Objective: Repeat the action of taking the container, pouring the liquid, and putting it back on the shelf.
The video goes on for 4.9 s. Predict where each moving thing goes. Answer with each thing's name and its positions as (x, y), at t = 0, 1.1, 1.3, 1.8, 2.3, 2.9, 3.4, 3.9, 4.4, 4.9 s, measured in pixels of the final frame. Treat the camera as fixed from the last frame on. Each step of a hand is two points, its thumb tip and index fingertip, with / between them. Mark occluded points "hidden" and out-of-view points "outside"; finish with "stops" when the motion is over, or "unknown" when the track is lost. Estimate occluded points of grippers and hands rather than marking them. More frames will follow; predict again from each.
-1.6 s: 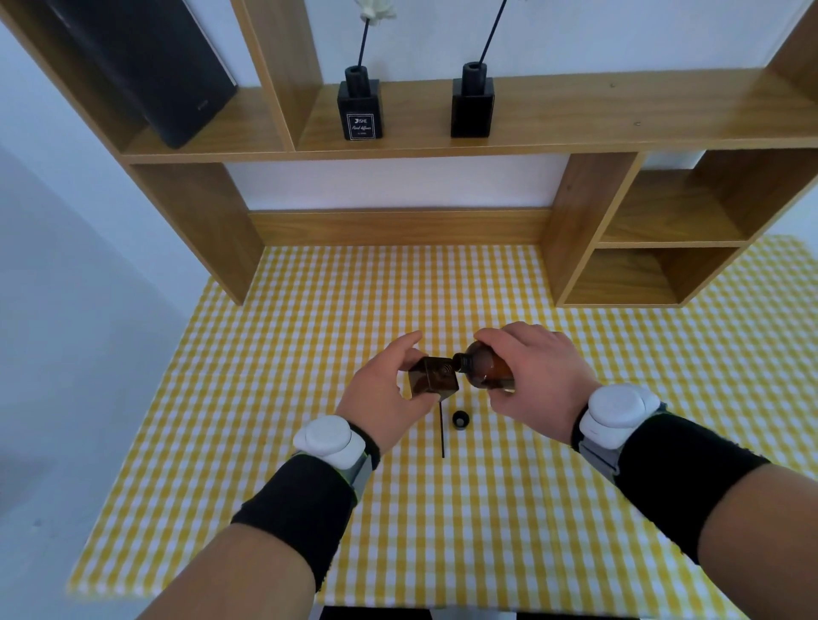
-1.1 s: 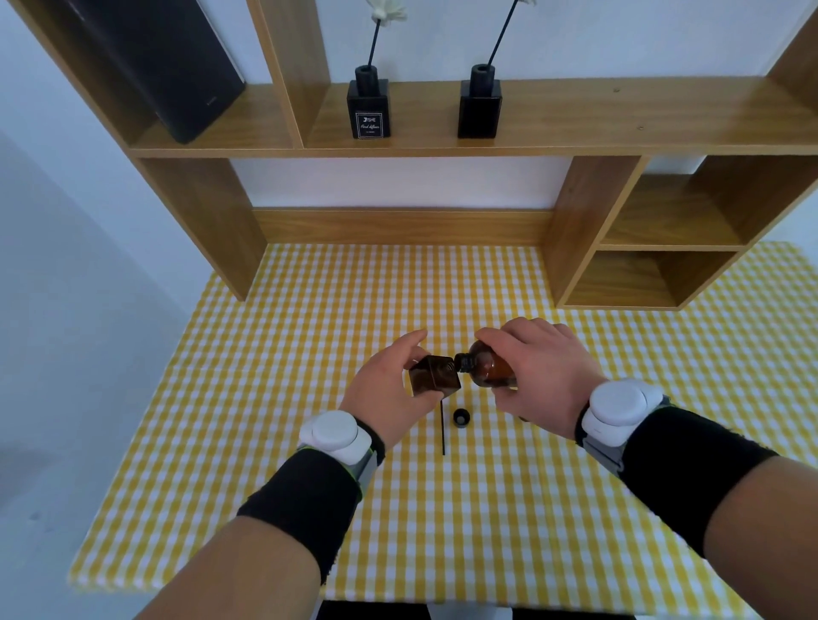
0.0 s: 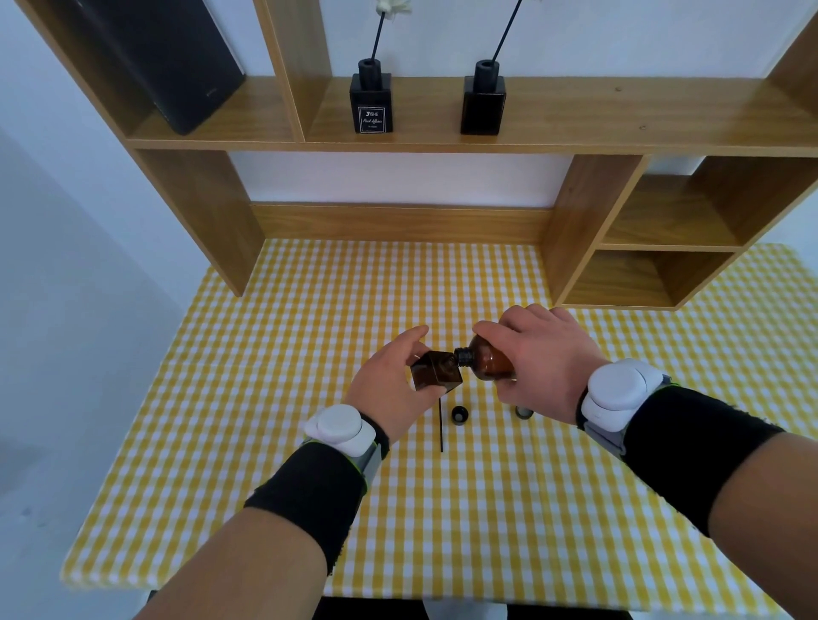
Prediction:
square dark glass diffuser bottle: (436, 371) (436, 372) (436, 371) (440, 370) (424, 373) (415, 395) (406, 402) (415, 401) stops
black diffuser collar cap: (459, 414) (459, 414) (459, 414) (459, 414) (459, 414) (459, 414) (433, 387) stops
left hand: (448, 380)/(426, 322) (445, 383)/(425, 324) (444, 384)/(424, 325) (443, 383)/(426, 328) (424, 389)/(408, 335) (413, 411)/(401, 358) (404, 415)/(395, 363) (420, 412)/(410, 357) (421, 410)/(410, 353) (426, 408)/(414, 352)
right hand: (498, 378)/(476, 329) (495, 378)/(474, 328) (493, 378)/(475, 331) (491, 378)/(477, 331) (485, 368)/(503, 335) (461, 418)/(475, 405) (428, 394)/(421, 371) (415, 395)/(445, 391) (431, 383)/(447, 387) (431, 386)/(430, 378)

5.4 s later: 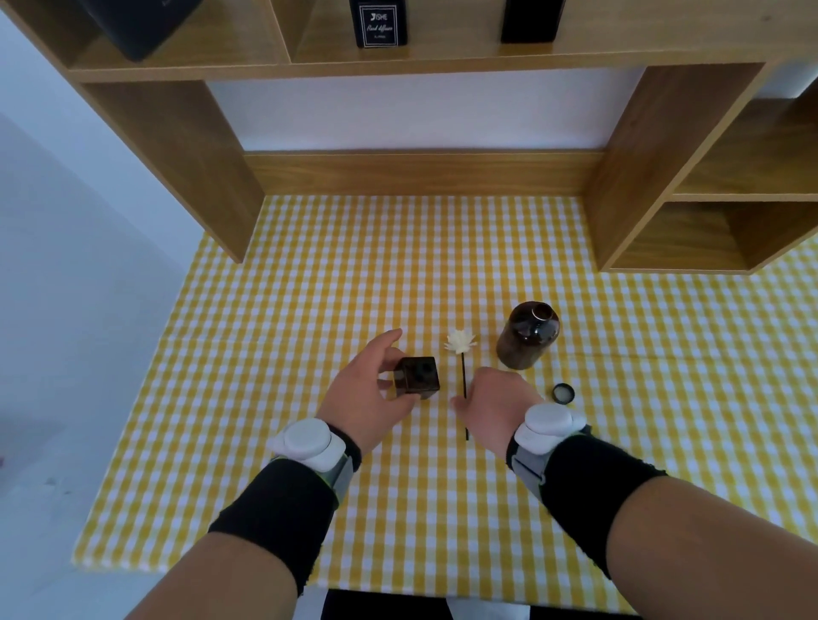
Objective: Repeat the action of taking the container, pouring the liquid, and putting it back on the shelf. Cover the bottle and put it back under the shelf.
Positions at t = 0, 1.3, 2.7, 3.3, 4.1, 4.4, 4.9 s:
square dark glass diffuser bottle: (417, 377) (512, 322) (684, 6) outside stops
black diffuser collar cap: (419, 369) (526, 299) outside outside stops
reed stick with white flower: (464, 381) (598, 243) outside stops
small black screw cap: (562, 392) (562, 392) (562, 392) (562, 392) (577, 361) (570, 290) (572, 301)
left hand: (412, 394)/(397, 329) (525, 349)/(483, 241) outside (592, 217)/(568, 188) (541, 351)/(523, 304) (543, 347)/(531, 304) (558, 343)/(550, 297)
right hand: (458, 391)/(476, 404) (581, 308)/(570, 287) outside (676, 197)/(656, 195) (574, 368)/(574, 354) (564, 301)/(579, 297) (573, 299)/(551, 287)

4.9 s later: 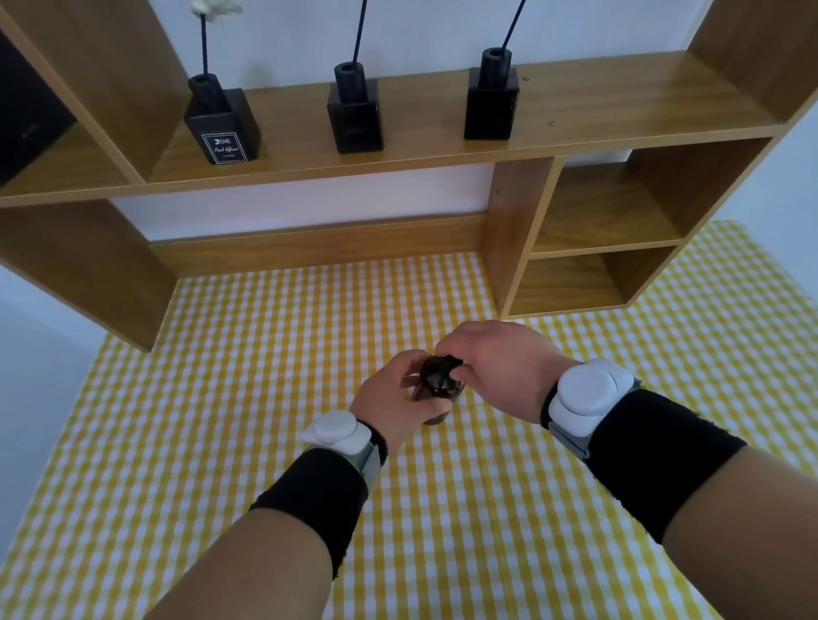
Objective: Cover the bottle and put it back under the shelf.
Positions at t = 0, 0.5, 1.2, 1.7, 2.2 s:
round amber refill bottle: (437, 389) (436, 386) (438, 388) (430, 389) (429, 341)
small black screw cap: (451, 363) (447, 358) (452, 364) (431, 375) (429, 316)
left hand: (451, 402)/(438, 358) (448, 398)/(434, 357) (452, 402)/(440, 361) (434, 413)/(426, 363) (417, 353)/(413, 324)
right hand: (452, 361)/(435, 351) (456, 357)/(473, 356) (453, 369)/(446, 355) (436, 399)/(450, 344) (444, 349)/(445, 321)

